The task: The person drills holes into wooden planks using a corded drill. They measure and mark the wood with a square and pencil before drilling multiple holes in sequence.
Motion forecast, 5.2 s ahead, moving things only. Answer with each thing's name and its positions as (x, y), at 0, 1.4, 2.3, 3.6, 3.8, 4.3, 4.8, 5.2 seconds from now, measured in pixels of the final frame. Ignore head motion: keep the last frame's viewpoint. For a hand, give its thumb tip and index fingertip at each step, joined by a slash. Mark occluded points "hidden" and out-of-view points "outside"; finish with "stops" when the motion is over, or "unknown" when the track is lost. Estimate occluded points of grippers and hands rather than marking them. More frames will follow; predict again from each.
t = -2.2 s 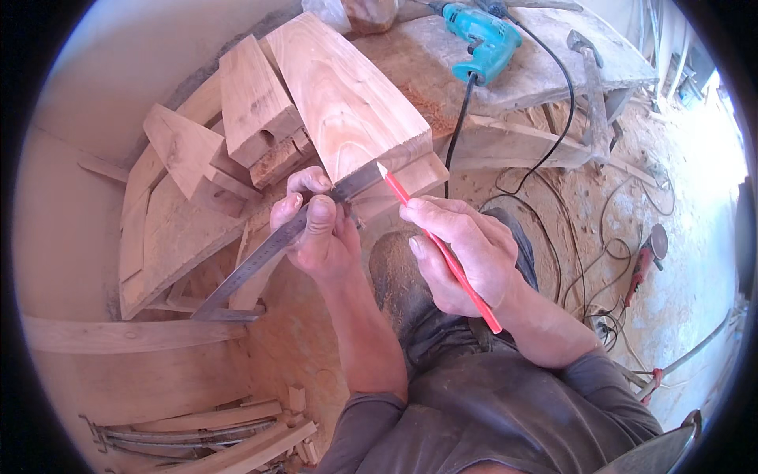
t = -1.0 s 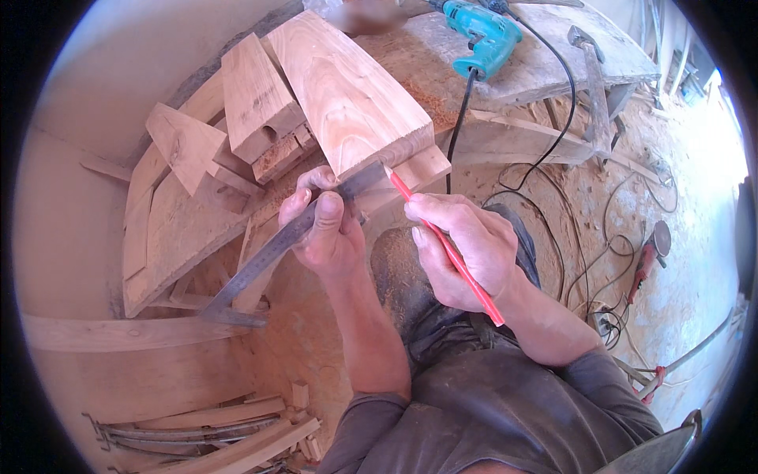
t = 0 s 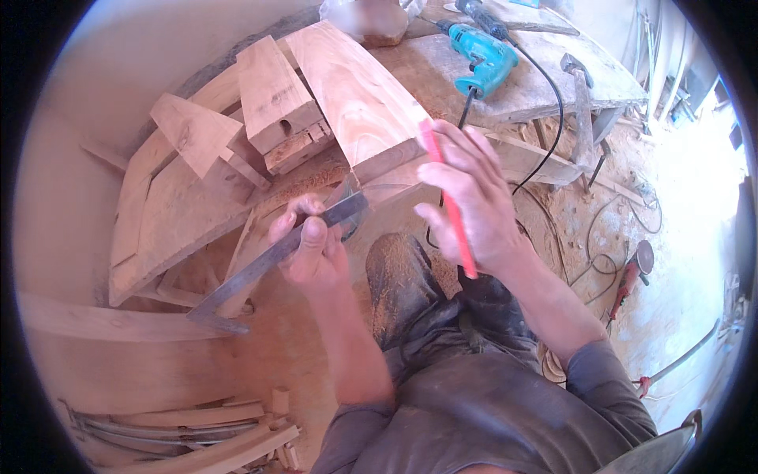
metal carpenter's square: (268, 260) (273, 289) (287, 243) (306, 240) (302, 237) (299, 237) (280, 271) (277, 224)
red pencil: (450, 201) (473, 189) (490, 271) (437, 234) (441, 235) (442, 234) (448, 276) (471, 243)
left hand: (314, 230)/(285, 215) (327, 254)/(298, 239) (339, 187)/(339, 183) (351, 199)/(350, 202) (348, 191)/(349, 197) (345, 189)/(339, 185) (320, 230)/(301, 216) (332, 171)/(309, 164)
right hand: (428, 200)/(425, 175) (415, 163)/(412, 143) (451, 234)/(443, 220) (416, 217)/(420, 205) (416, 215)/(422, 199) (416, 213)/(420, 194) (423, 261)/(426, 249) (445, 238)/(448, 217)

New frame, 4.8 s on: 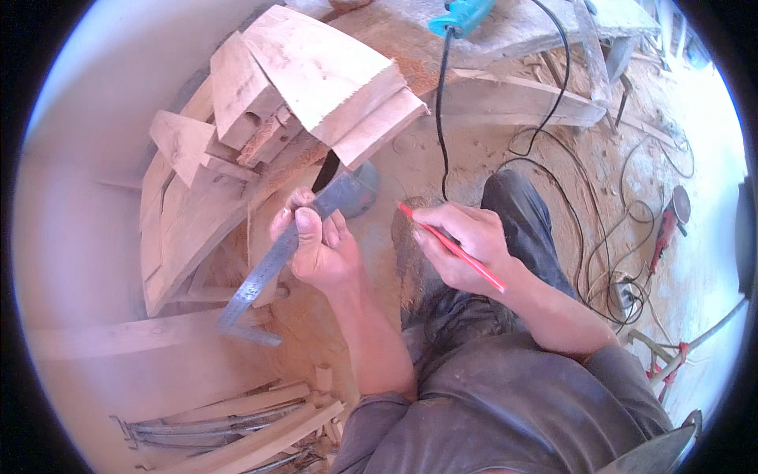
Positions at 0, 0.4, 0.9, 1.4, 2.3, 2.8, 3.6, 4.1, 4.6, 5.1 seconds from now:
metal carpenter's square: (270, 265) (255, 221) (260, 217) (263, 214) (256, 218) (250, 230) (248, 322) (267, 301) (280, 272) (272, 233)
red pencil: (451, 246) (459, 210) (428, 178) (426, 187) (429, 174) (446, 198) (355, 87) (575, 163) (455, 126) (493, 212)
wide wooden plank with tenon: (324, 73) (324, 73) (324, 73) (324, 73) (324, 73) (324, 73) (289, 54) (388, 71) (310, 74) (326, 83)
left hand: (305, 216)/(283, 206) (299, 155)/(275, 153) (306, 159)/(271, 160) (308, 158)/(272, 158) (303, 155)/(273, 152) (286, 181)/(257, 177) (270, 272)/(249, 266) (290, 253)/(283, 244) (318, 220)/(310, 208) (319, 173)/(303, 164)
right hand: (421, 231)/(421, 219) (428, 207)/(425, 183) (416, 185)/(397, 141) (415, 186)/(395, 148) (418, 176)/(394, 136) (409, 179)/(394, 146) (360, 88)/(342, 68) (498, 142)/(494, 114) (396, 117)/(392, 117) (455, 184)/(436, 192)

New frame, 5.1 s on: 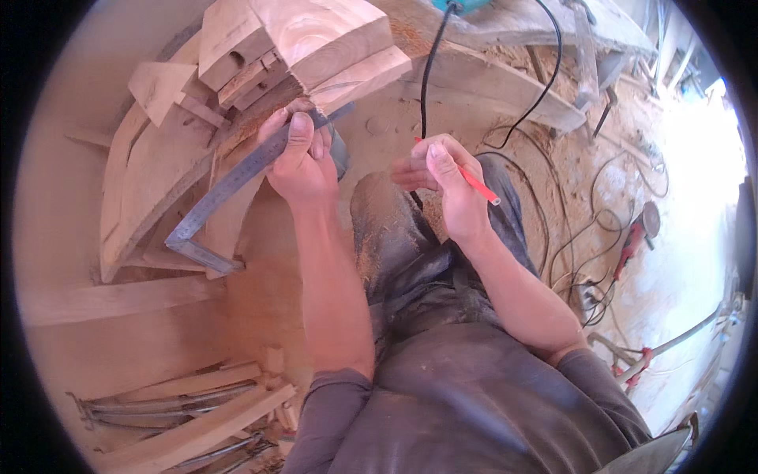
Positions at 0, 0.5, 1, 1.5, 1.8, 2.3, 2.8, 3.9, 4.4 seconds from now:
metal carpenter's square: (237, 178) (251, 177) (258, 173) (260, 172) (256, 171) (250, 171) (236, 175) (222, 210) (150, 146)
red pencil: (471, 180) (440, 166) (414, 155) (410, 155) (415, 156) (409, 157) (418, 163) (401, 210) (539, 20)
left hand: (296, 120)/(282, 109) (292, 117)/(293, 117) (301, 120)/(309, 124) (302, 118)/(307, 121) (292, 118)/(302, 117) (290, 116)/(296, 108) (290, 118)/(277, 108) (267, 178)/(261, 166) (173, 149)/(178, 150)
right hand: (436, 145)/(414, 155) (414, 140)/(404, 127) (380, 131)/(385, 122) (378, 132)/(383, 121) (381, 132)/(387, 122) (373, 130)/(378, 116) (386, 142)/(389, 131) (384, 206)/(386, 198) (537, 52)/(525, 64)

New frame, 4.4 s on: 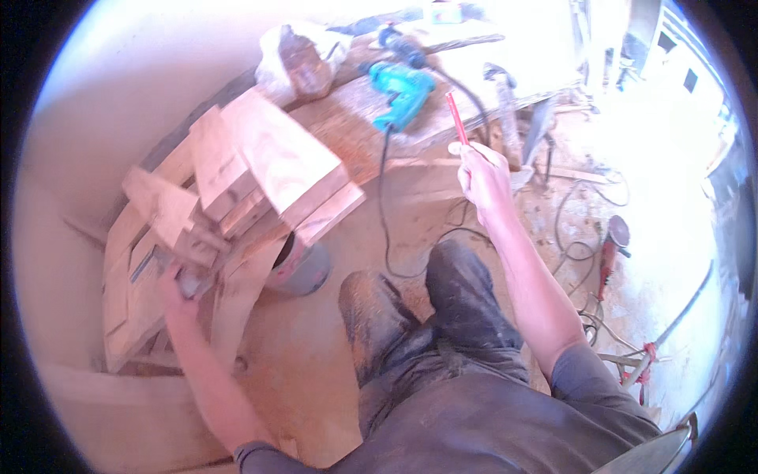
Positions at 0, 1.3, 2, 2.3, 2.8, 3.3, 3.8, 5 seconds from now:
red pencil: (457, 121) (471, 81) stops
teal corded drill: (403, 90) (397, 84) (450, 114) (520, 181) (485, 283) (455, 292) (456, 296) (450, 310)
left hand: (174, 263)/(178, 263) (324, 128)/(283, 121) (308, 114)/(288, 114) (301, 100)/(280, 108) (292, 103)/(275, 105) (293, 101)/(270, 105) stops
right hand: (462, 147)/(454, 161) (404, 109)/(399, 112) (454, 167)/(452, 163) (499, 271)/(495, 229) (479, 353)/(477, 323) (454, 349)/(457, 333) (470, 345)/(462, 339) (459, 362)/(459, 339)

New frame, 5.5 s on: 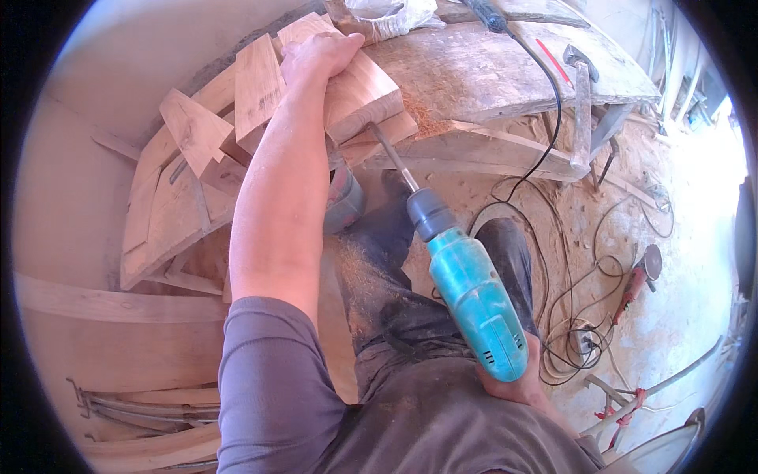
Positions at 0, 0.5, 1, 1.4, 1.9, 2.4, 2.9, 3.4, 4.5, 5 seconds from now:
teal corded drill: (476, 299) (486, 293) (490, 293) (493, 290) (473, 292) (515, 261) (521, 264) (499, 284) hidden hidden
right hand: (475, 355)/(481, 342) (477, 359)/(481, 353) (478, 362)/(478, 350) (505, 350)/(479, 341) (455, 365)/(461, 338) (503, 333)/(498, 310) (506, 338)/(505, 312) (481, 347)/(480, 339) unknown

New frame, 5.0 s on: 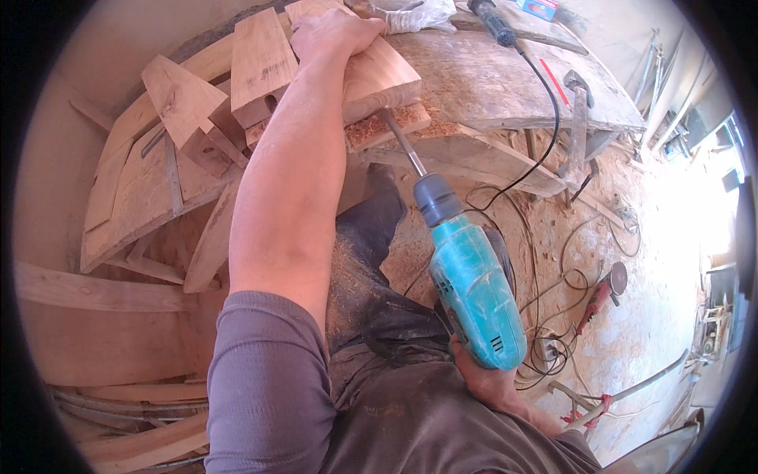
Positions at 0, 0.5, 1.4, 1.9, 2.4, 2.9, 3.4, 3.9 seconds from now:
wide wooden plank with tenon: (370, 70) (371, 70) (368, 71) (367, 70) (354, 71) stops

